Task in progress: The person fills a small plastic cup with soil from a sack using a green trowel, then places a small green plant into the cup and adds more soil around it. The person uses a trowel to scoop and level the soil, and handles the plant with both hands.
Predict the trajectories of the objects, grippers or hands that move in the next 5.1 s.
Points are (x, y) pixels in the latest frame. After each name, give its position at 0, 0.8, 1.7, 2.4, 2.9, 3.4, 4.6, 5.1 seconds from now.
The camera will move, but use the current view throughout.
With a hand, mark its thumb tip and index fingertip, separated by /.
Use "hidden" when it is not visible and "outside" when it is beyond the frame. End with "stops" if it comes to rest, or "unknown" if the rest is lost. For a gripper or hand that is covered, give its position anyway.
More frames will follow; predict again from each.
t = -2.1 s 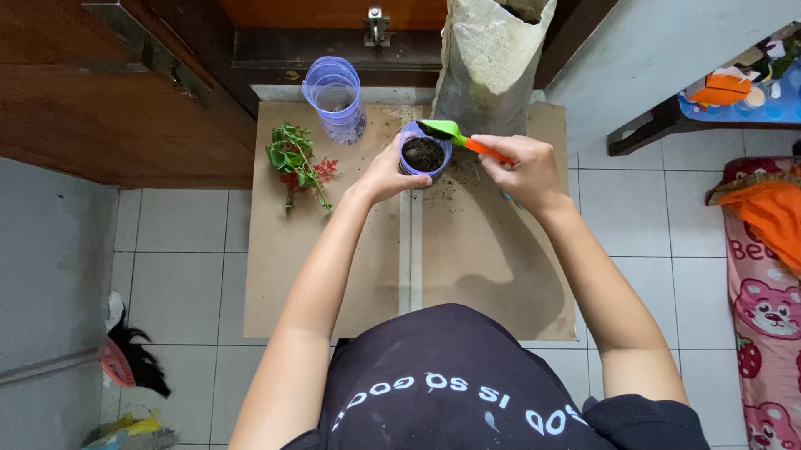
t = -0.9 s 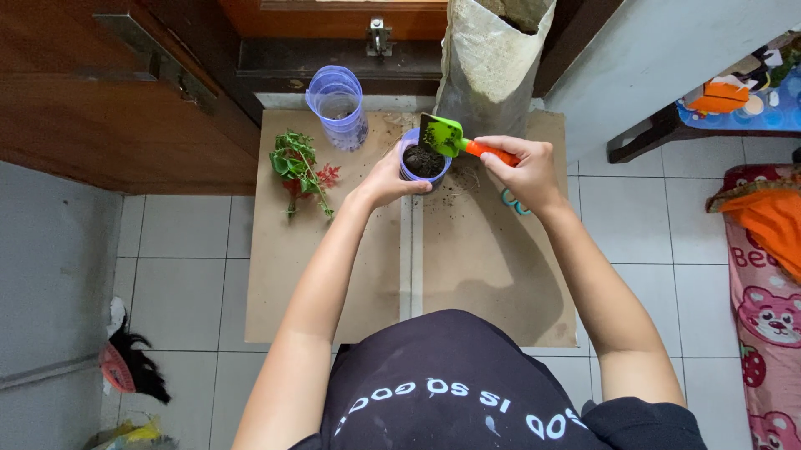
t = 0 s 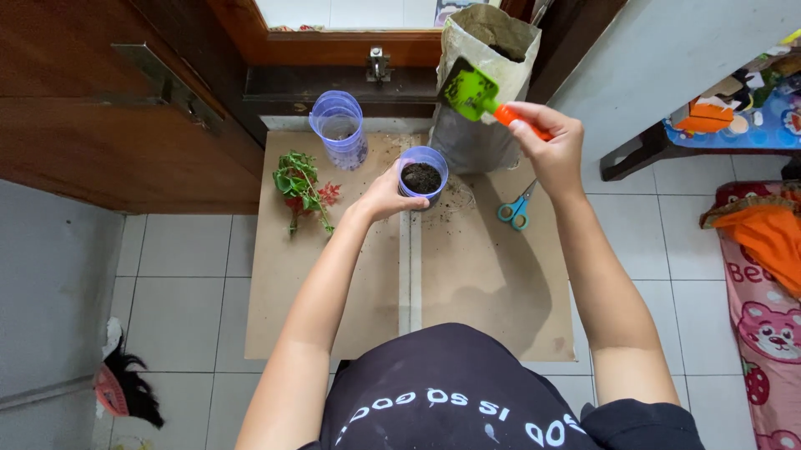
green trowel with orange handle: (492, 108) (523, 24) (504, 59) (521, 61) (522, 62) (515, 59) (531, 38) (536, 23)
right hand: (511, 126)/(510, 107) (546, 28)/(540, 12) (523, 48)/(512, 46) (519, 64)/(517, 61) (526, 55)/(521, 54) (535, 46)/(524, 46) (565, 39)/(553, 30) (572, 26)/(564, 14)

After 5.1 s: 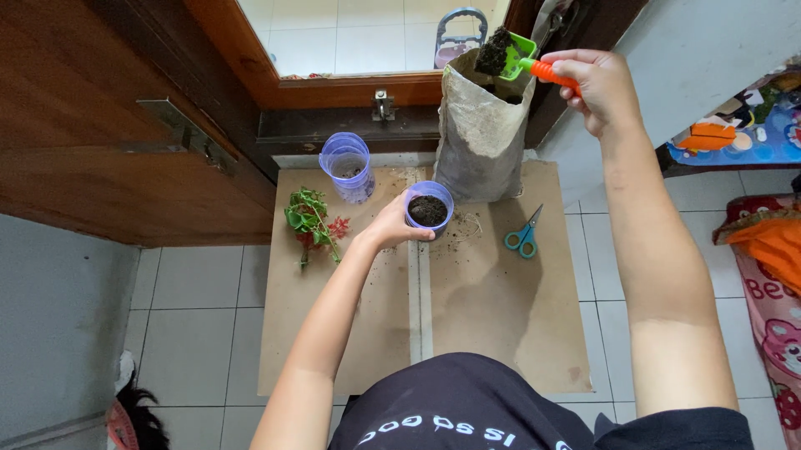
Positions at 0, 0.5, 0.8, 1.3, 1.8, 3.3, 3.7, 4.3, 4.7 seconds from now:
green trowel with orange handle: (524, 64) (519, 65) (503, 85) (475, 128) (463, 160) (459, 193) stops
right hand: (558, 66)/(550, 56) (557, 71)/(545, 56) (539, 90)/(526, 77) (507, 133)/(497, 119) (491, 166)/(482, 152) (482, 205)/(472, 192) (478, 209)/(464, 202) (478, 208)/(464, 201) (477, 203)/(466, 192)

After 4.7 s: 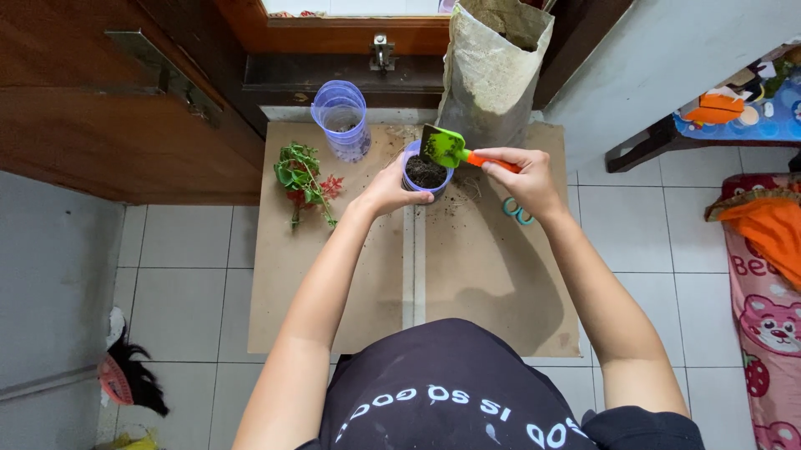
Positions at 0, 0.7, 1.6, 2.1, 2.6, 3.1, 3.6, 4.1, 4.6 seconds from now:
green trowel with orange handle: (466, 155) (475, 134) (559, 2) (531, 18) (521, 34) (529, 42) (537, 51) (535, 49) (530, 47)
right hand: (486, 165)/(475, 152) (499, 143)/(492, 128) (590, 24)/(581, 5) (549, 21)/(546, 6) (544, 27)/(530, 24) (540, 48)/(525, 46) (529, 53)/(525, 50) (535, 46)/(526, 49) (540, 38)/(532, 37)

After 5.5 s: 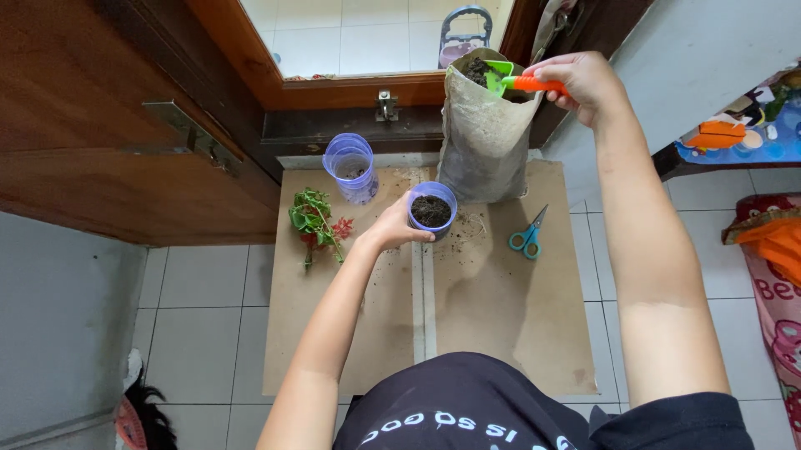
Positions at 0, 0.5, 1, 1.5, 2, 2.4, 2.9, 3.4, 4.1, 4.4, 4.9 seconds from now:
green trowel with orange handle: (511, 82) (517, 67) (517, 57) (502, 78) (479, 136) (470, 164) (464, 184) (464, 190) (456, 199) stops
left hand: (427, 242)/(420, 192) (427, 240)/(420, 194) (427, 241)/(419, 191) (431, 235)/(405, 171) (431, 234)/(409, 173) (432, 231)/(411, 175) stops
right hand: (539, 74)/(531, 67) (554, 63)/(540, 56) (556, 55)/(543, 46) (541, 76)/(526, 67) (512, 134)/(500, 127) (499, 164)/(491, 153) (488, 189)/(483, 177) (484, 201)/(477, 185) (480, 209)/(467, 204) stops

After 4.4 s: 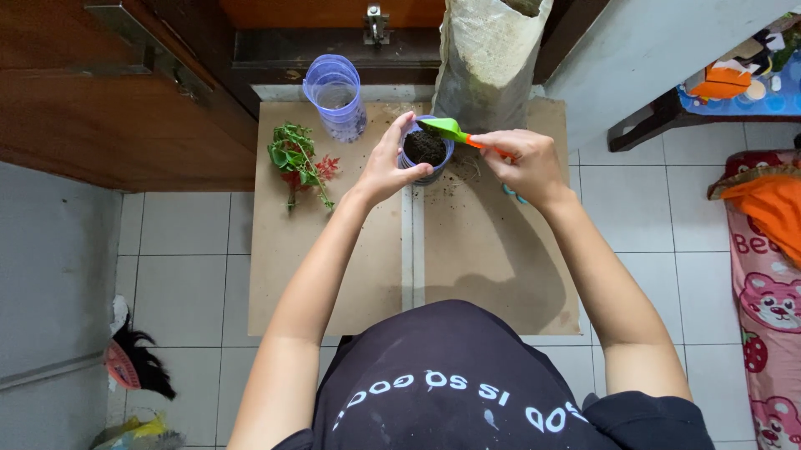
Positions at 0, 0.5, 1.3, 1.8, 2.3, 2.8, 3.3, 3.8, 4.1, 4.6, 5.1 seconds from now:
green trowel with orange handle: (462, 138) (464, 136) (481, 108) (524, 40) outside outside (516, 6) (524, 21) (530, 17) (540, 18) (540, 16)
right hand: (488, 146)/(475, 141) (488, 149)/(474, 138) (503, 125)/(498, 107) (550, 68)/(548, 44) outside outside (538, 1)/outside (540, 4)/(522, 5) (530, 14)/(520, 11) (534, 18)/(525, 18) (541, 9)/(533, 10)

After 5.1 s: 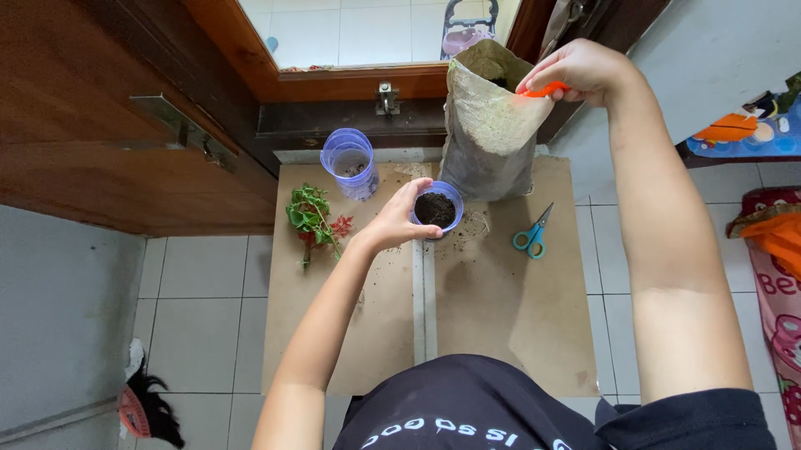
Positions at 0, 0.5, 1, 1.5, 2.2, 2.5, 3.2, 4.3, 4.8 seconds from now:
green trowel with orange handle: (532, 93) (517, 87) (513, 79) (523, 65) (533, 55) (526, 71) (492, 131) (473, 187) (470, 198)
right hand: (532, 87)/(525, 87) (536, 77)/(527, 74) (545, 71)/(535, 64) (559, 63)/(547, 55) (573, 56)/(561, 46) (566, 74)/(551, 62) (528, 136)/(514, 126) (497, 194)/(492, 180) (490, 206)/(483, 193)

